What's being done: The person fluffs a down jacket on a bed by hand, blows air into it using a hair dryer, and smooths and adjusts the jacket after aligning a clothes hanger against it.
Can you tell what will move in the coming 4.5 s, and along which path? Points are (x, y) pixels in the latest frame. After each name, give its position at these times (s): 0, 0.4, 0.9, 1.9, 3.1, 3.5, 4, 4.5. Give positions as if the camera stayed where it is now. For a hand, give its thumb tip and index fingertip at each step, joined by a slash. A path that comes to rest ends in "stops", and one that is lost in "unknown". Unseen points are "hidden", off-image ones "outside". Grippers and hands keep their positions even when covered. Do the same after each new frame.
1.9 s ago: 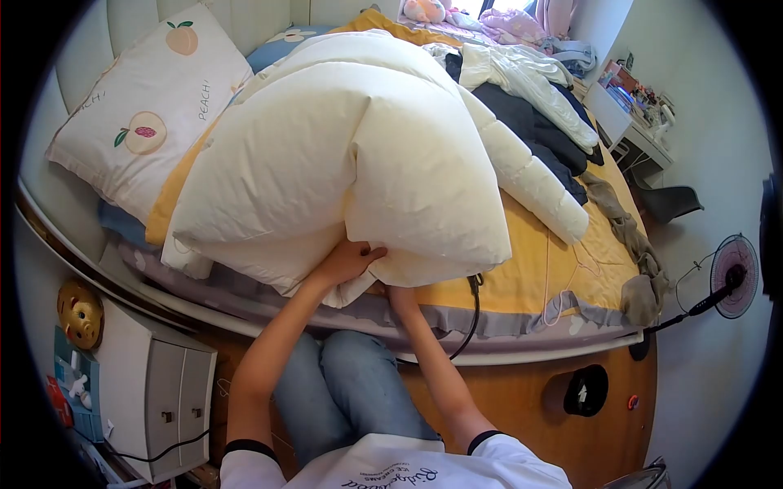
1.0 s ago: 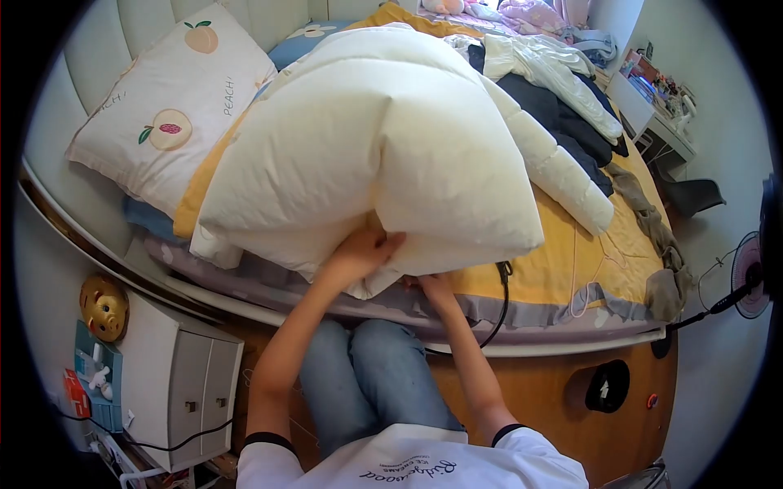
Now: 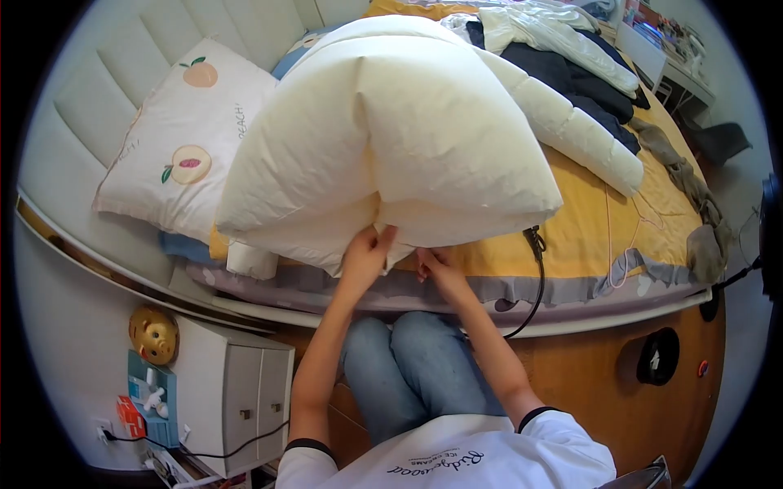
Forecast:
white down jacket: (379, 134) (387, 135) (367, 130) (388, 149) (379, 126) (391, 140) (391, 140) (383, 147)
black hair dryer: (532, 236) (532, 236) (532, 236) (532, 236) (518, 159) (534, 173) (534, 173) hidden
pink clothes hanger: (628, 230) (628, 230) (628, 230) (628, 230) (628, 230) (631, 237) (705, 293) (641, 202)
left hand: (393, 228)/(391, 246) (454, 212)/(446, 199) (393, 197)/(392, 187) (434, 230)/(422, 212) (503, 220)/(486, 207) (430, 321)/(424, 290) (359, 348)/(334, 327) (274, 231)/(234, 211)
right hand: (425, 253)/(420, 248) (445, 224)/(441, 204) (454, 210)/(450, 198) (484, 224)/(489, 211) (491, 199)/(488, 181) (608, 241)/(642, 234) (662, 299)/(697, 293) (550, 259)/(586, 200)

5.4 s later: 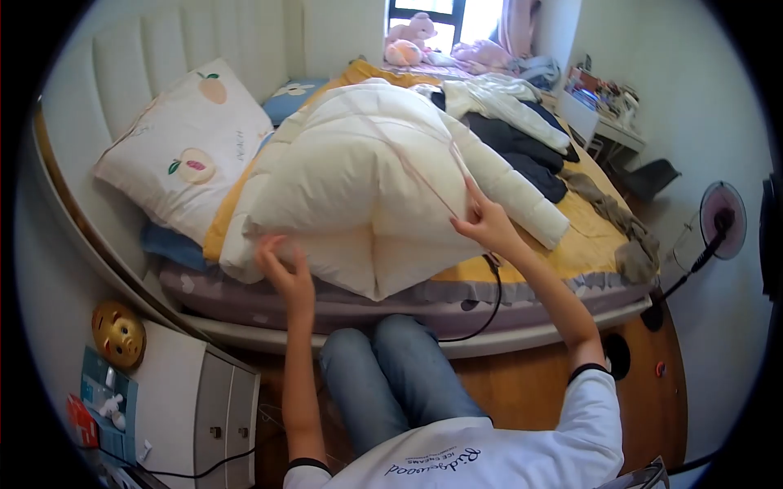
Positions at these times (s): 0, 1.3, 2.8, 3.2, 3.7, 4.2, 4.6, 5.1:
pink clothes hanger: (416, 165) (266, 388) (452, 230) (552, 166) (470, 161) (456, 170) (444, 177) (430, 187)
left hand: (301, 246)/(285, 237) (346, 385)/(318, 355) (446, 322)/(422, 272) (371, 181)/(351, 157) (322, 247)/(388, 235) (338, 375)/(420, 326) (374, 372)/(383, 358) (357, 358)/(365, 353)
right hand: (455, 228)/(472, 174) (467, 236)/(469, 223) (478, 337)/(483, 322) (536, 290)/(537, 278) (496, 282)/(508, 259) (543, 220)/(546, 210) (511, 257)/(517, 252) (479, 267)/(478, 246)

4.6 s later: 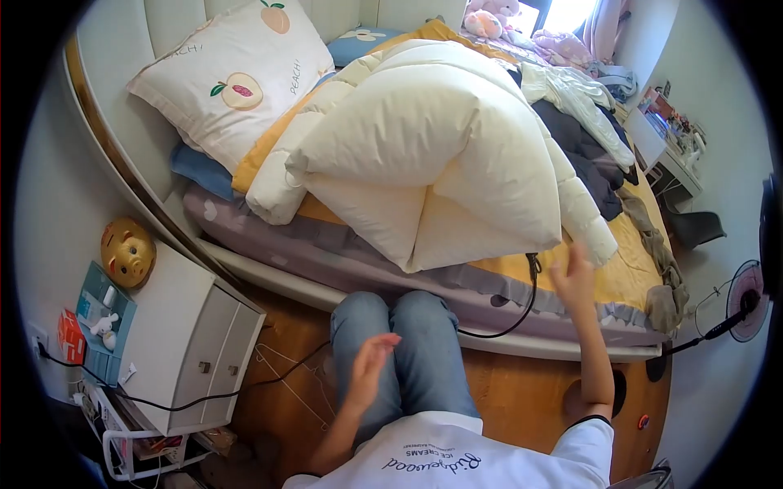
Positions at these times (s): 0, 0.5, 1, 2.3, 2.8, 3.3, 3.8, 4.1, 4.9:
pink clothes hanger: (512, 162) (492, 166) (634, 203) (453, 81) (444, 91) (438, 95) (474, 78) (500, 68) (459, 82)
left hand: (386, 352)/(398, 338) (372, 333)/(381, 329) (465, 24)/(462, 10) (437, 146)/(433, 118) (431, 156)/(428, 129) (431, 162)/(430, 135) (407, 65)/(399, 66) (391, 84)/(381, 65) unknown
right hand: (559, 267)/(566, 264) (522, 266)/(527, 243) (592, 246)/(601, 239) (458, 138)/(478, 127) (451, 148)/(468, 135) (449, 154)/(464, 139) (507, 84)/(518, 90) (491, 80)/(521, 77) (453, 118)/(477, 112)

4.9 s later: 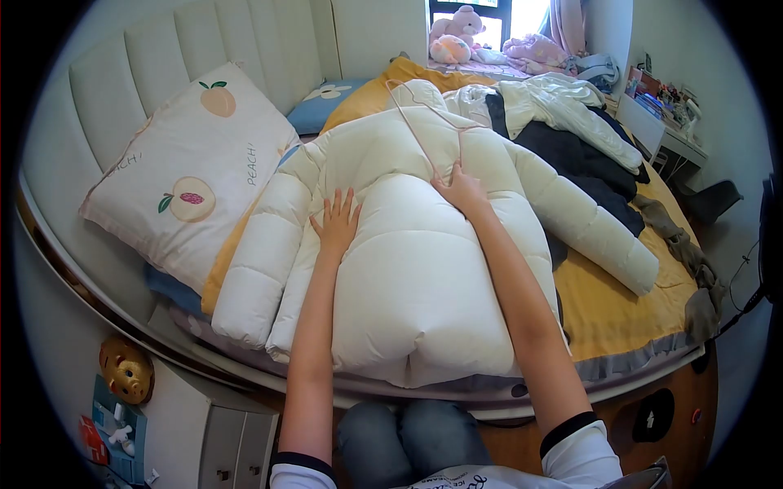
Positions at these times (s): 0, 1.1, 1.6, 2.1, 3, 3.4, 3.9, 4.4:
white down jacket: (410, 226) (407, 229) (436, 233) (408, 234) stops
pink clothes hanger: (431, 132) (429, 137) (444, 154) (618, 252) (507, 341) (627, 357) (534, 360) (631, 324)
right hand: (433, 181)/(460, 163) (432, 189)/(458, 169) (450, 191)/(472, 171) (592, 363)/(603, 347) (537, 422)/(555, 415) (547, 426)/(566, 422) (545, 438)/(562, 431) (567, 424)/(585, 417)

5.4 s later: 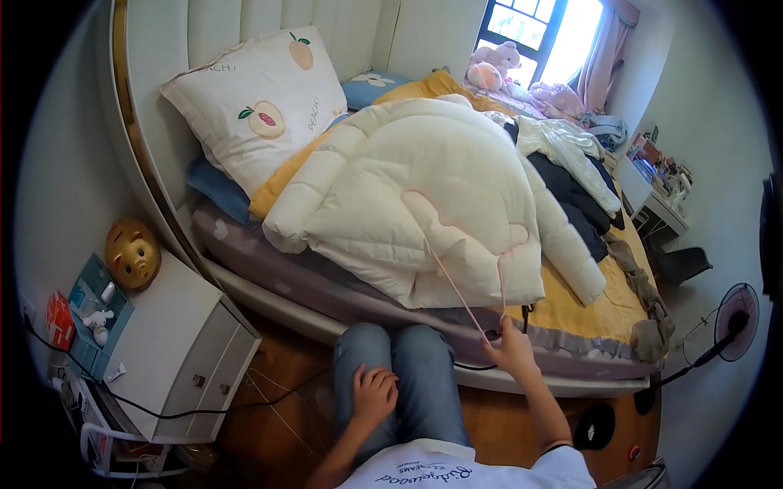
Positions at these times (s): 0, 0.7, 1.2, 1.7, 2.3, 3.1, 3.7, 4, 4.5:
pink clothes hanger: (467, 254) (465, 246) (485, 202) (412, 341) (355, 360) (362, 335) (367, 315) (372, 327) (403, 330)
left hand: (393, 384)/(395, 380) (393, 385)/(395, 381) (394, 386)/(394, 381) (455, 389)/(453, 347) (427, 382)/(410, 354) (413, 373)/(397, 335) (447, 391)/(441, 336) (405, 366)/(404, 332) (407, 329)/(424, 355)
right hand: (497, 331)/(515, 323) (499, 320)/(516, 312) (489, 318)/(511, 304) (506, 341)/(510, 320) (601, 222)/(601, 213) (535, 268)/(553, 229) (452, 386)/(456, 348) (526, 340)/(532, 324) (508, 252)/(508, 255)

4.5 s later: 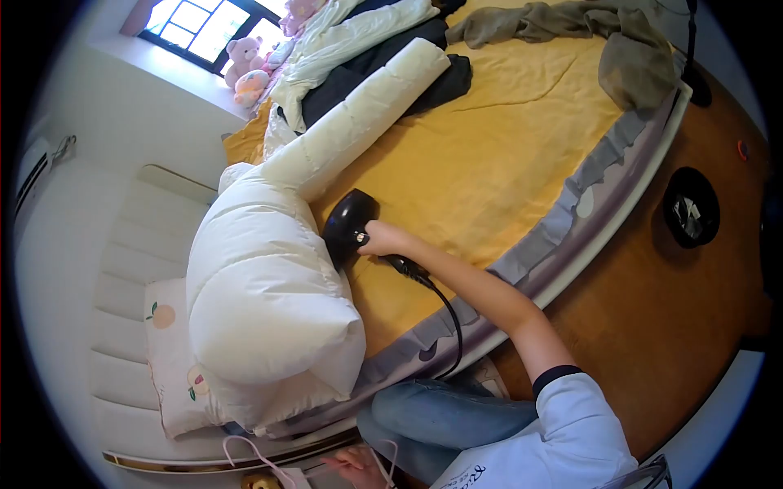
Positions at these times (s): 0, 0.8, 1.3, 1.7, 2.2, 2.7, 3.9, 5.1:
black hair dryer: (355, 229) (338, 252) (405, 276) stops
pink clothes hanger: (300, 477) (332, 488) outside (315, 454) (258, 350) hidden (234, 368) (192, 259)
left hand: (317, 461)/(345, 465) (337, 457)/(367, 467) (348, 475)/(369, 472) (354, 470)/(369, 455) (401, 452)/(418, 440) (411, 450)/(425, 441) (398, 443)/(406, 433) (224, 329)/(214, 307)
right hand: (359, 252)/(369, 247) (358, 285)/(363, 270) (381, 395)/(372, 380) (380, 487)/(365, 465) (354, 399)/(356, 394) (262, 385)/(261, 371) (233, 381)/(212, 363) (298, 340)/(293, 315)

